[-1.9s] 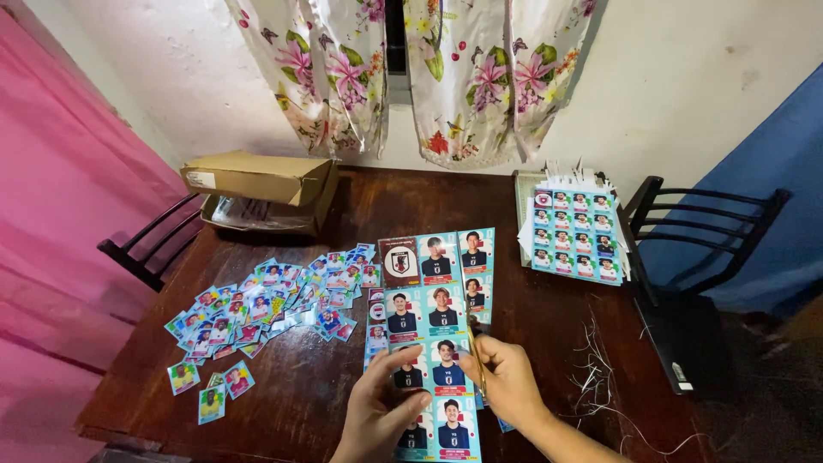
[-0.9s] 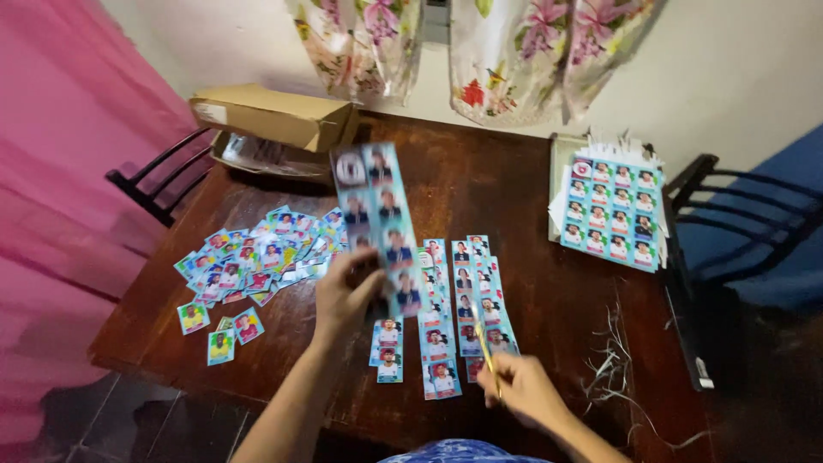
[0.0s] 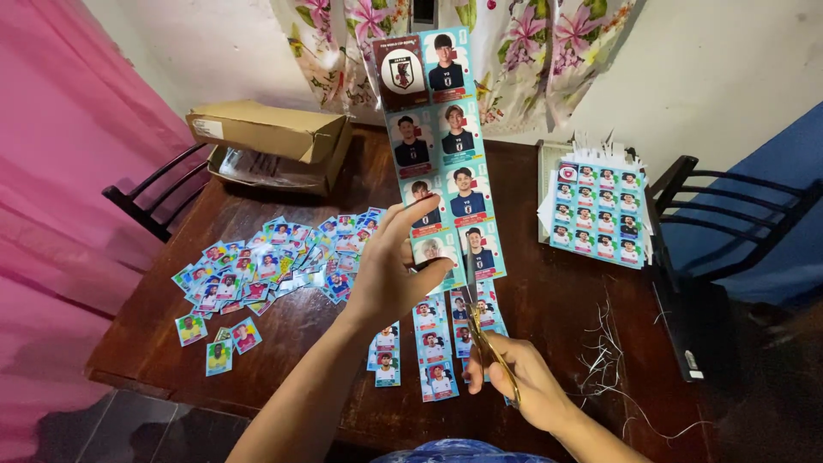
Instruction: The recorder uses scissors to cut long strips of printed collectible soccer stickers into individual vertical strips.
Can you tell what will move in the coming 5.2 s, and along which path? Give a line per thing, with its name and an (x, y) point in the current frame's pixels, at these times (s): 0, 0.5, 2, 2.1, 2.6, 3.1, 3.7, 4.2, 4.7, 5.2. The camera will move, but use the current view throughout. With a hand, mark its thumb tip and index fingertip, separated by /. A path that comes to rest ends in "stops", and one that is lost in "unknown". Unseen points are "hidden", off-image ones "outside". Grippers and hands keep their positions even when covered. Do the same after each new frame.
gold-handled scissors: (480, 332) (480, 333) (483, 339) (483, 340) (483, 339) (478, 335) (485, 358) (484, 357) (479, 353) (480, 340)
sticker sheet of dark-shirted Japan players: (440, 167) (443, 170) (448, 175) (447, 173) (446, 182) (444, 214) (457, 242) (457, 241) (445, 251) (458, 296)
left hand: (448, 264)/(438, 200) (450, 267)/(442, 204) (457, 273)/(448, 210) (456, 274)/(447, 210) (453, 270)/(439, 203) (431, 278)/(428, 218) (445, 305)/(441, 244) (447, 306)/(442, 245) (424, 273)/(419, 225) (441, 310)/(437, 259)
right hand: (492, 368)/(476, 376) (496, 368)/(476, 377) (478, 377)/(487, 389) (476, 377)/(488, 389) (474, 380)/(487, 387) (496, 383)/(486, 397) (480, 385)/(481, 393) (472, 385)/(484, 393) (473, 387)/(484, 395) (477, 367)/(469, 368)

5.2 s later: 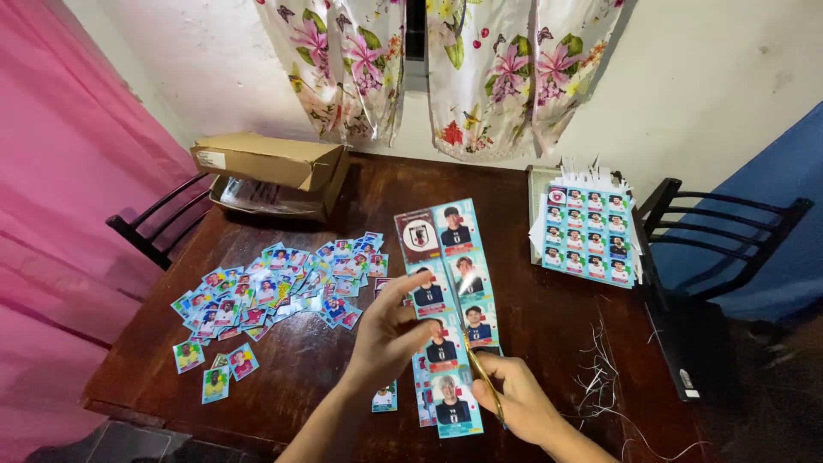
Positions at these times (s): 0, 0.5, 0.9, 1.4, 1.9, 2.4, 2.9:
sticker sheet of dark-shirted Japan players: (450, 314) (457, 316) (458, 315) (454, 321) (466, 345) (470, 344) (448, 352)
left hand: (434, 328)/(430, 278) (442, 333)/(437, 282) (444, 332)/(439, 281) (428, 312)/(423, 267) (438, 320)/(434, 276) stops
right hand: (470, 384)/(463, 387) (466, 390)/(474, 397) (464, 391)/(481, 400) (464, 396)/(481, 404) (470, 377)/(458, 369) (469, 371)/(475, 380) (462, 371)/(483, 386)

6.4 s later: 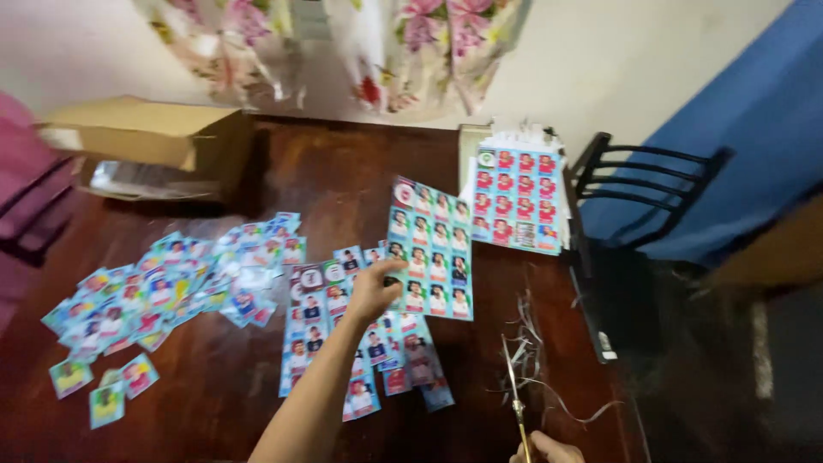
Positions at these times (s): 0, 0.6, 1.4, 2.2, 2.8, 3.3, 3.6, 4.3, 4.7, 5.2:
gold-handled scissors: (517, 405) (396, 404) (368, 399) (370, 396) (370, 394) (349, 406) (355, 413) (367, 409) (361, 403) (342, 397)
sticker sheet of white-shirted Jordan players: (430, 250) (197, 255) (199, 244) (196, 246) (185, 249) (217, 295) (242, 314) (244, 316) (241, 321) (223, 331)
left hand: (397, 286)/(402, 265) (206, 339)/(186, 297) (213, 371)/(179, 322) (208, 379)/(170, 332) (201, 379)/(160, 334) (207, 399)/(184, 343) (229, 421)/(212, 367) (234, 421)/(217, 367) (233, 422)/(215, 369) (214, 430)/(196, 382)
right hand: (517, 455)/(521, 455) (404, 452)/(416, 445) (370, 448)/(370, 439) outside/(378, 450) (364, 448)/(378, 451) outside/(363, 459) (341, 454)/(356, 450) (353, 438)/(367, 447) (353, 439)/(365, 446) (354, 427)/(360, 445)

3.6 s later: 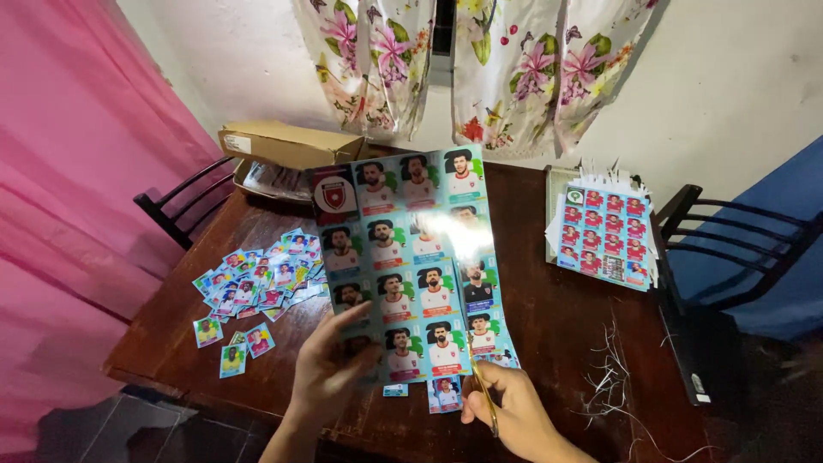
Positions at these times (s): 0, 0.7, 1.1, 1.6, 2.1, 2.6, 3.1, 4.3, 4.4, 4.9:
gold-handled scissors: (476, 369) (478, 374) (472, 369) (465, 354) (478, 351) (481, 354) (480, 353) (467, 339) (462, 342) (427, 351)
sticker sheet of white-shirted Jordan players: (409, 264) (411, 265) (406, 270) (393, 275) (423, 302) (428, 302) (428, 303) (417, 334) (409, 339) (370, 352)
left hand: (376, 353)/(369, 307) (380, 353)/(373, 308) (376, 355)/(370, 310) (362, 358)/(355, 316) (387, 386)/(384, 338) (392, 386)/(389, 338) (392, 386)/(390, 340) (379, 415)/(378, 369) (377, 420)/(375, 373) (361, 409)/(356, 375)
right hand: (468, 394)/(470, 404) (465, 396)/(475, 407) (464, 397)/(473, 407) (480, 375)/(474, 401) (470, 372)/(458, 356) (467, 375)/(477, 382) (465, 376)/(476, 382) (452, 355)/(469, 365) (447, 356)/(467, 367) (414, 354)/(427, 370)

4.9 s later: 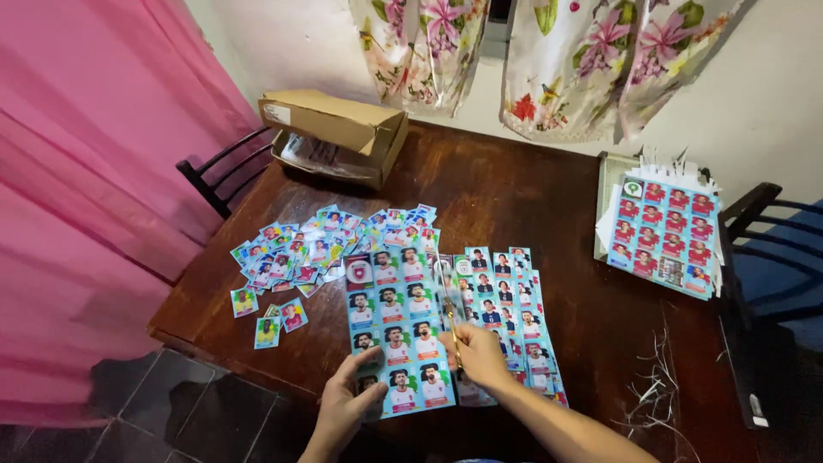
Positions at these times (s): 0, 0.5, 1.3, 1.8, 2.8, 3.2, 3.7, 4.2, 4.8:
gold-handled scissors: (454, 334) (487, 365) (540, 351) (529, 351) (538, 349) (536, 348) (534, 348) (530, 349) (527, 346)
sticker sheet of white-shirted Jordan players: (396, 331) (383, 190) (503, 176) (492, 171) (504, 171) (500, 174) (504, 177) (498, 178) (491, 179)
cut strip of white-shirted player stickers: (454, 315) (475, 351) stops
left hand: (385, 387)/(381, 352) (395, 271)/(376, 226) (481, 280)/(473, 224) (476, 280)/(466, 223) (480, 280)/(472, 229) stops
right hand: (441, 337)/(453, 354) (494, 410)/(499, 411) (564, 404)/(526, 404) (532, 412)/(522, 396) (567, 406)/(521, 401) (558, 407)/(520, 398) (550, 403)/(518, 390) (526, 402)/(528, 403) (515, 395)/(532, 405)

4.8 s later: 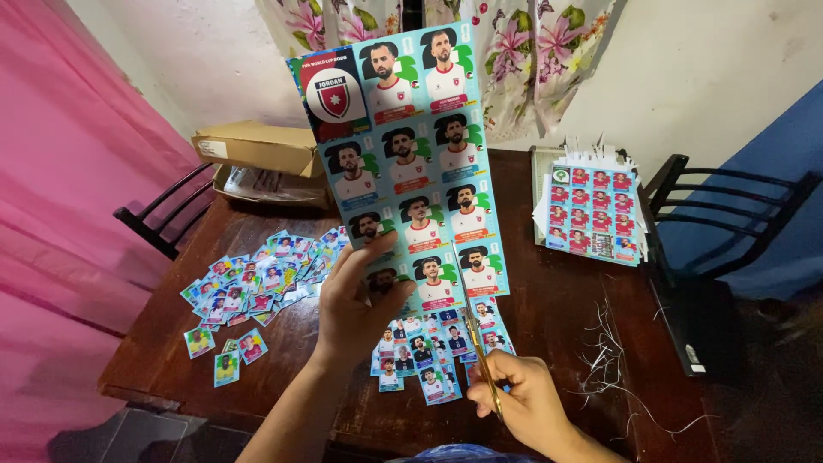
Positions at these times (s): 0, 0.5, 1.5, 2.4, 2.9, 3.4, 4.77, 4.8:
gold-handled scissors: (476, 340) (470, 336) (472, 358) (467, 361) (471, 347) (476, 356) (482, 346) (482, 346)
sticker sheet of white-shirted Jordan players: (409, 186) (403, 207) (429, 263) (419, 273) (435, 299) (443, 311) (456, 333) (457, 333)
left hand: (413, 287)/(395, 240) (399, 291)/(383, 245) (424, 342)/(414, 297) (397, 304)/(388, 262) (411, 330)/(402, 285) (420, 343)/(413, 300) (432, 361)/(425, 315) (433, 362)/(427, 316)
right hand: (470, 388)/(487, 395) (482, 382)/(487, 395) (463, 377)/(466, 391) (461, 387)/(472, 401) (472, 370)/(472, 388) (466, 375)/(468, 382) (469, 361)/(470, 366) (470, 360)/(470, 365)

